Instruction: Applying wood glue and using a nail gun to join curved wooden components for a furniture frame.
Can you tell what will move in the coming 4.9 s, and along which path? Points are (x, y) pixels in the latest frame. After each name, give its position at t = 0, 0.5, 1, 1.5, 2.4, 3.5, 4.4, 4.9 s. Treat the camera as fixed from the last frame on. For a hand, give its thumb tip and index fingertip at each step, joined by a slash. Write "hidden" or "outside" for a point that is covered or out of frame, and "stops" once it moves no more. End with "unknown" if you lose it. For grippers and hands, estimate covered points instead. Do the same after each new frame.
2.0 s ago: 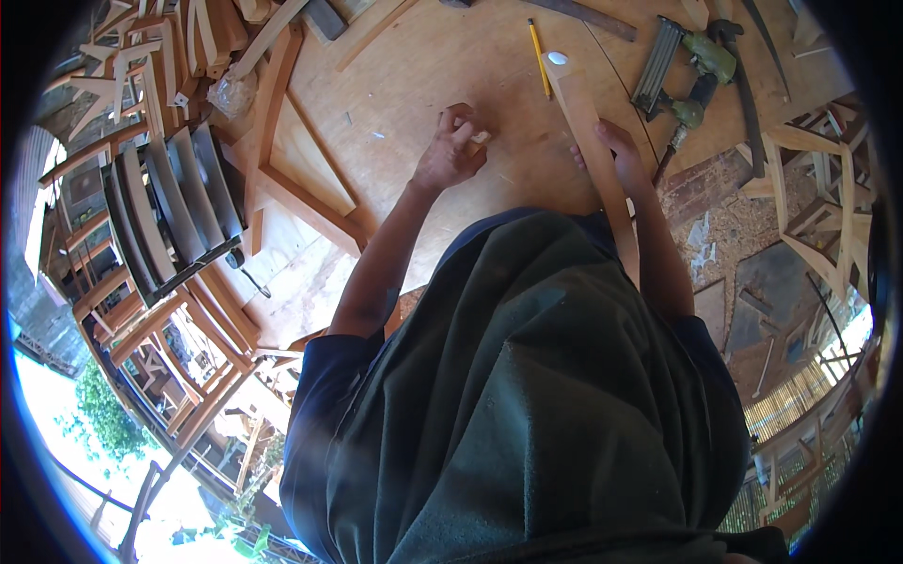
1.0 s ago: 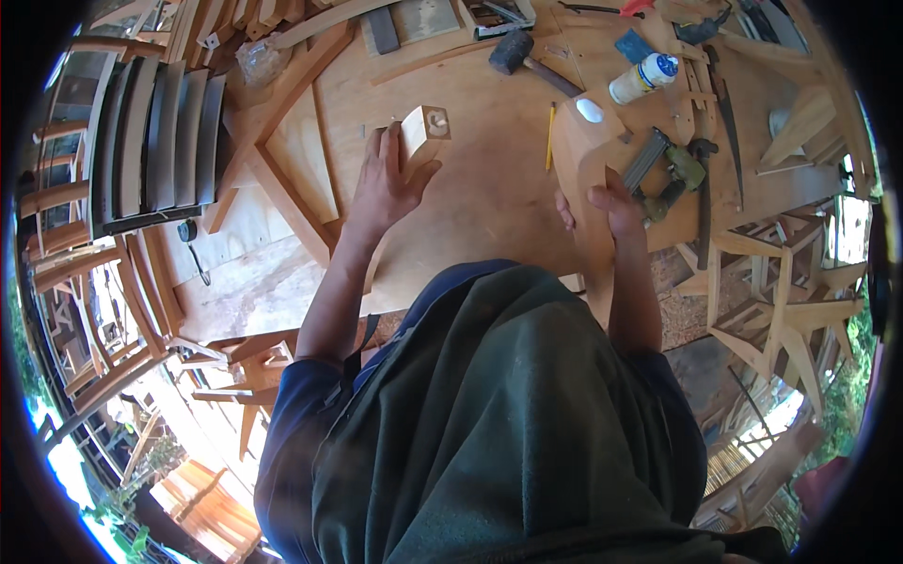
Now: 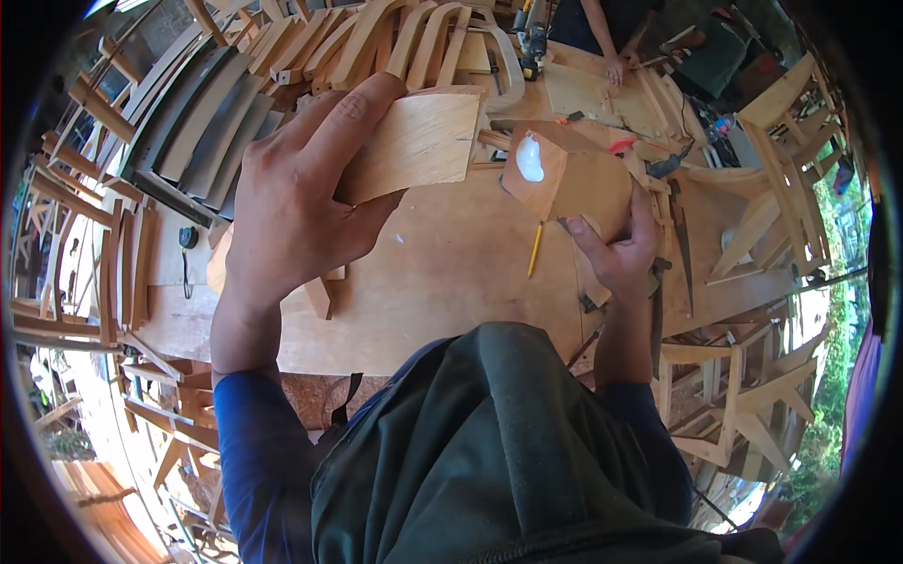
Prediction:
curved wooden piece with dowels: (346, 176) (328, 192) (314, 208) (319, 271) (356, 306) (352, 298) (344, 310) (353, 310)
curved wooden piece with glued end: (600, 197) (596, 200) (579, 203) (529, 232) (501, 267) (501, 278) (501, 274) (490, 273)
yellow pencil: (536, 248) (536, 248) (536, 248) (536, 248) (536, 248) (521, 223) hidden hidden
left hand: (384, 181)/(401, 85) (376, 196)/(408, 103) (386, 195)/(404, 115) (402, 228)/(395, 185) (412, 266)/(401, 239) (404, 273)/(389, 240) (411, 271)/(396, 242) (424, 268)/(398, 247)
right hand: (571, 219)/(607, 168) (562, 219)/(598, 172) (547, 218)/(579, 175) (501, 234)/(519, 194) (471, 263)/(480, 237) (526, 239)/(530, 231) (466, 270)/(469, 232) (447, 261)/(437, 234)

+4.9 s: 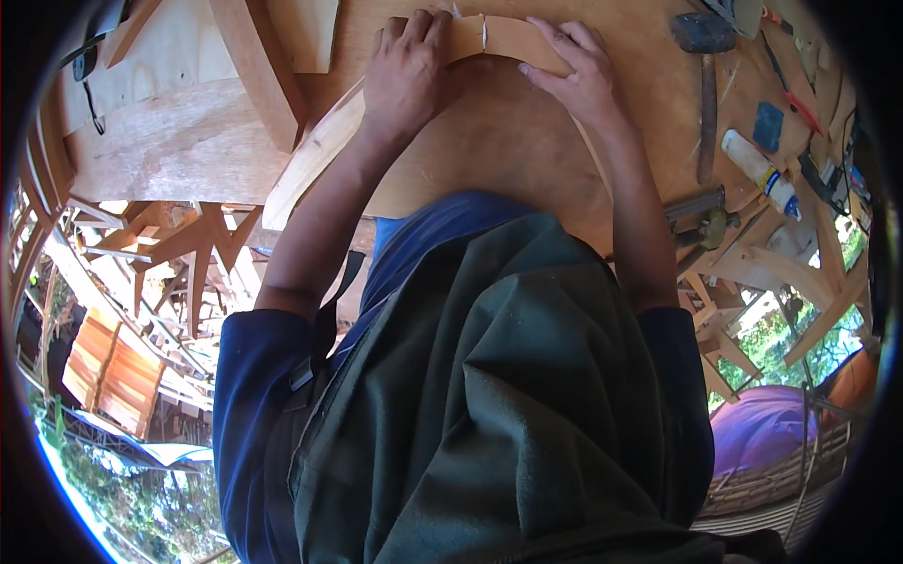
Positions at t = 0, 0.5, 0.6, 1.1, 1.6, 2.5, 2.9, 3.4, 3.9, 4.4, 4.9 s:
curved wooden piece with dowels: (343, 118) (348, 117) (344, 118) (350, 114) (349, 97) (347, 114) (343, 115) stops
blue sponge: (768, 127) (768, 127) (768, 127) (768, 127) (775, 130) (786, 135) (797, 199) (494, 31) outside outside hidden
left hand: (486, 66)/(448, 17) (452, 52)/(443, 8) (452, 53)/(443, 15) (502, 57)/(459, 9) (479, 50)/(422, 5) (432, 46)/outside (438, 37)/outside (451, 39)/outside (457, 40)/outside (490, 54)/(452, 8) (486, 51)/(452, 12)
right hand: (527, 65)/(531, 20) (526, 66)/(532, 21) (526, 67)/(532, 22) (525, 62)/(534, 20) (683, 132)/(711, 126) (781, 140)/(796, 137) (783, 218)/(812, 196) (497, 52)/(506, 24) outside (529, 54)/(551, 6) (520, 58)/(538, 17)

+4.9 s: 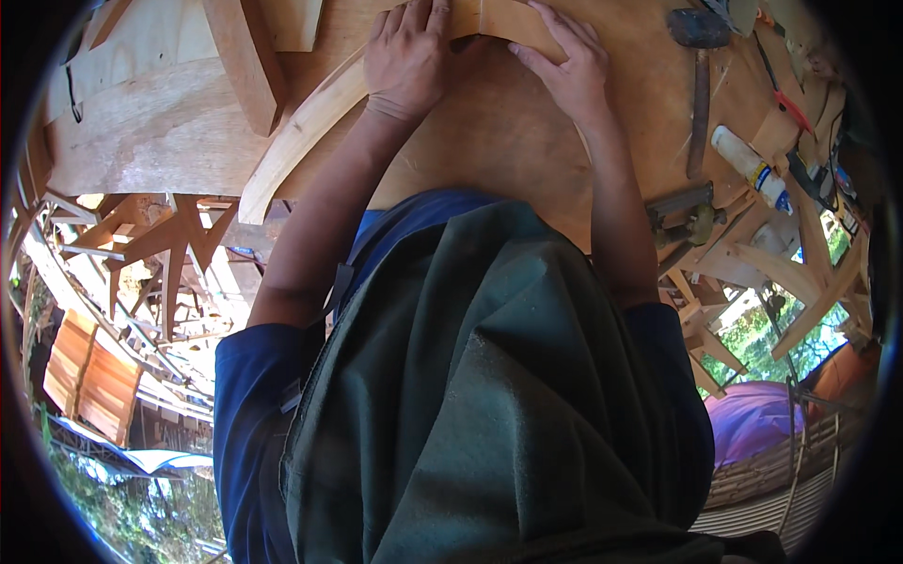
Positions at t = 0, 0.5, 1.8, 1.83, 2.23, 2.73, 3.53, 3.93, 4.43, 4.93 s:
curved wooden piece with dowels: (325, 106) (322, 105) (330, 98) (329, 99) (326, 101) (326, 97) (330, 91) (318, 87) (325, 73) (317, 82)
curved wooden piece with glued end: (581, 106) (583, 107) (599, 140) (599, 140) (599, 140) (599, 140) (606, 124) (585, 120) stops
blue sponge: hidden hidden (492, 12) (489, 8) (516, 14) outside outside outside outside hidden
green pneumatic nail gun: (686, 221) (686, 221) (686, 221) (686, 221) (686, 221) (686, 221) (686, 221) (686, 221) (675, 212) (677, 354)
left hand: (479, 37)/outside (478, 36)/outside (482, 33)/outside (483, 34)/outside (485, 36)/outside (490, 32)/outside (482, 27)/outside (458, 15)/outside (472, 11)/outside (469, 19)/outside
right hand: (514, 45)/(535, 4) (512, 44)/(533, 4) (496, 23)/outside (496, 19)/outside (509, 24)/outside outside (536, 50)/(565, 15) (551, 65)/(616, 37) (673, 204)/(678, 206) (672, 354)/(683, 351)

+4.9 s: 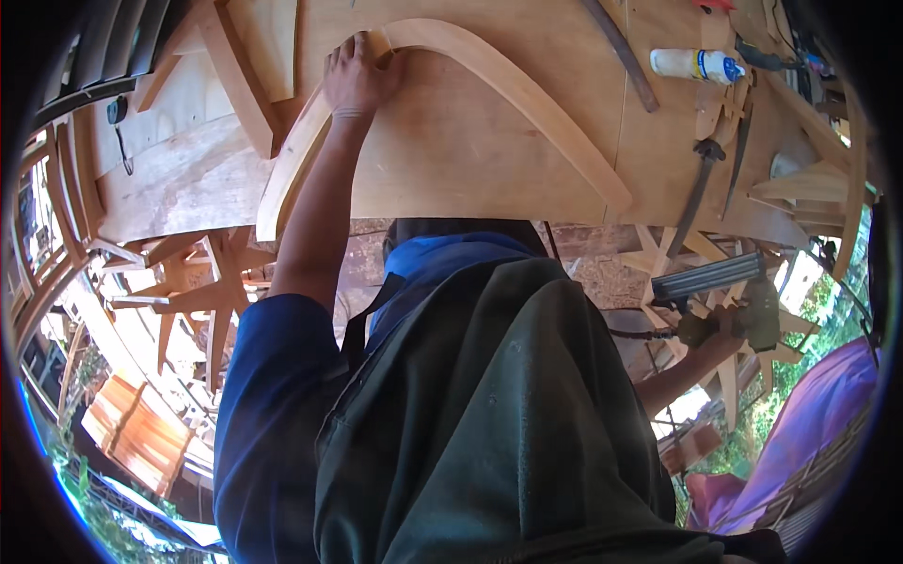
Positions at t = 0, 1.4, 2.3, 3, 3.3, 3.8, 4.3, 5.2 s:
curved wooden piece with glued end: (522, 90) (518, 76) (515, 84) (505, 74) stops
blue sponge: hidden hidden hidden hidden hidden (404, 26) outside outside
green pneumatic nail gun: (722, 303) (422, 156) (422, 156) (422, 156) (422, 156) (422, 156) (422, 156) (479, 155)
right hand: (719, 308)/(731, 303) (474, 68)/(475, 27) (473, 67)/(474, 26) outside outside (397, 35)/(386, 25) outside (490, 170)/(483, 158)

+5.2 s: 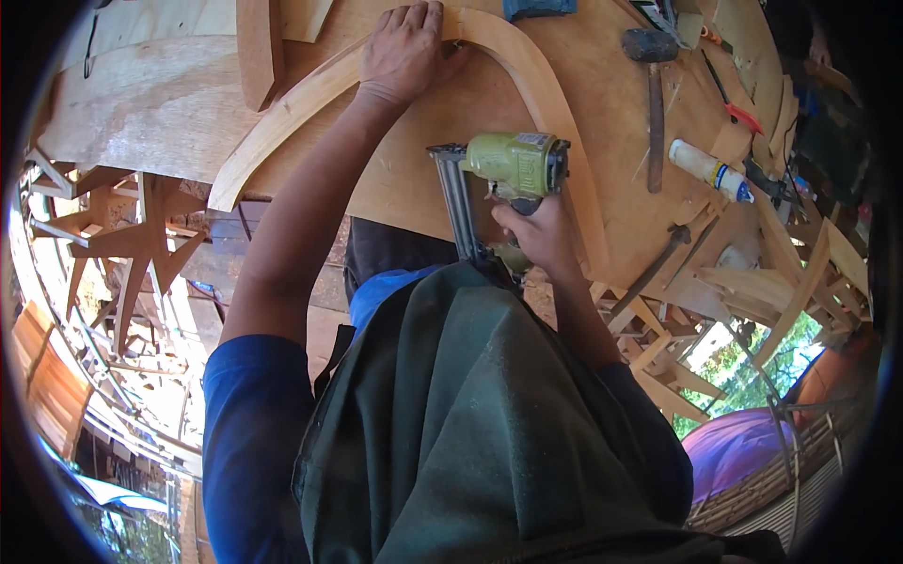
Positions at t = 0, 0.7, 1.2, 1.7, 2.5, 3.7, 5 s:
curved wooden piece with dowels: (310, 94) (298, 101) (294, 110) (297, 106) (300, 104) (285, 116) (310, 100)
green pneumatic nail gun: (501, 190) (576, 26) (537, 27) (543, 29) (574, 29) (556, 24) (653, 80)
left hand: (462, 48)/(433, 2) (442, 39)/(439, 6) (441, 41)/(444, 22) (446, 40)/(451, 20) (448, 42)/(444, 14) (467, 43)/(448, 15) (469, 49)/(440, 7)
right hand: (499, 205)/(496, 189) outside (469, 4)/(501, 1) (461, 16)/(487, 14) outside (479, 2)/outside (677, 56)/(652, 52)

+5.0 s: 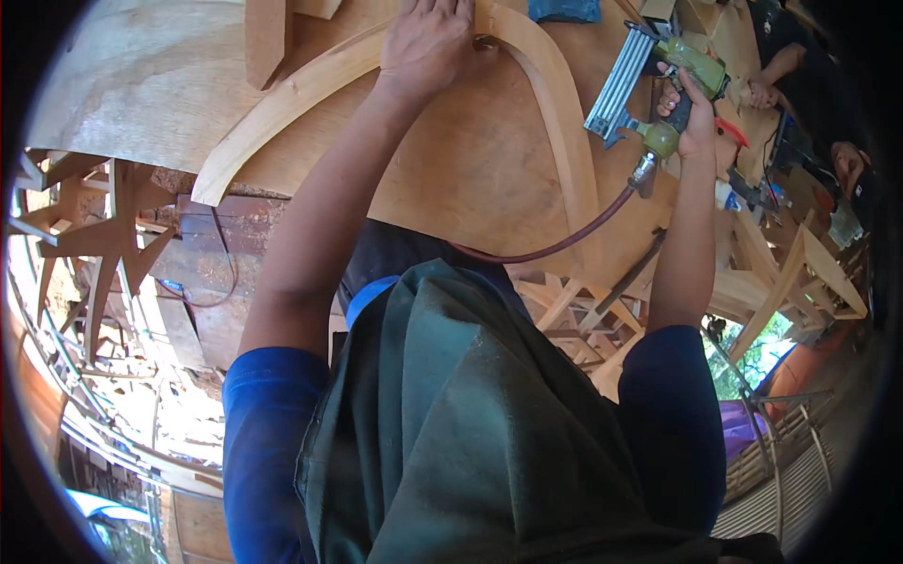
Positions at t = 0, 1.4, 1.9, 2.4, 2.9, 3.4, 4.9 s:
curved wooden piece with dowels: (310, 85) (313, 82) (331, 83) (331, 78) (333, 80) (321, 85) (350, 66)
curved wooden piece with glued end: (564, 116) (559, 131) stops
green pneumatic nail gun: (660, 92) (633, 75) stops
left hand: (488, 44)/outside (471, 39)/outside (419, 52)/outside (423, 44)/outside (418, 51)/outside (395, 56)/outside (423, 61)/outside
right hand: (684, 71)/(659, 63) (503, 56)/(519, 32) (500, 54)/(513, 23) (496, 47)/(516, 17) (495, 60)/(509, 20) (506, 61)/(518, 18) (500, 55)/(512, 16)

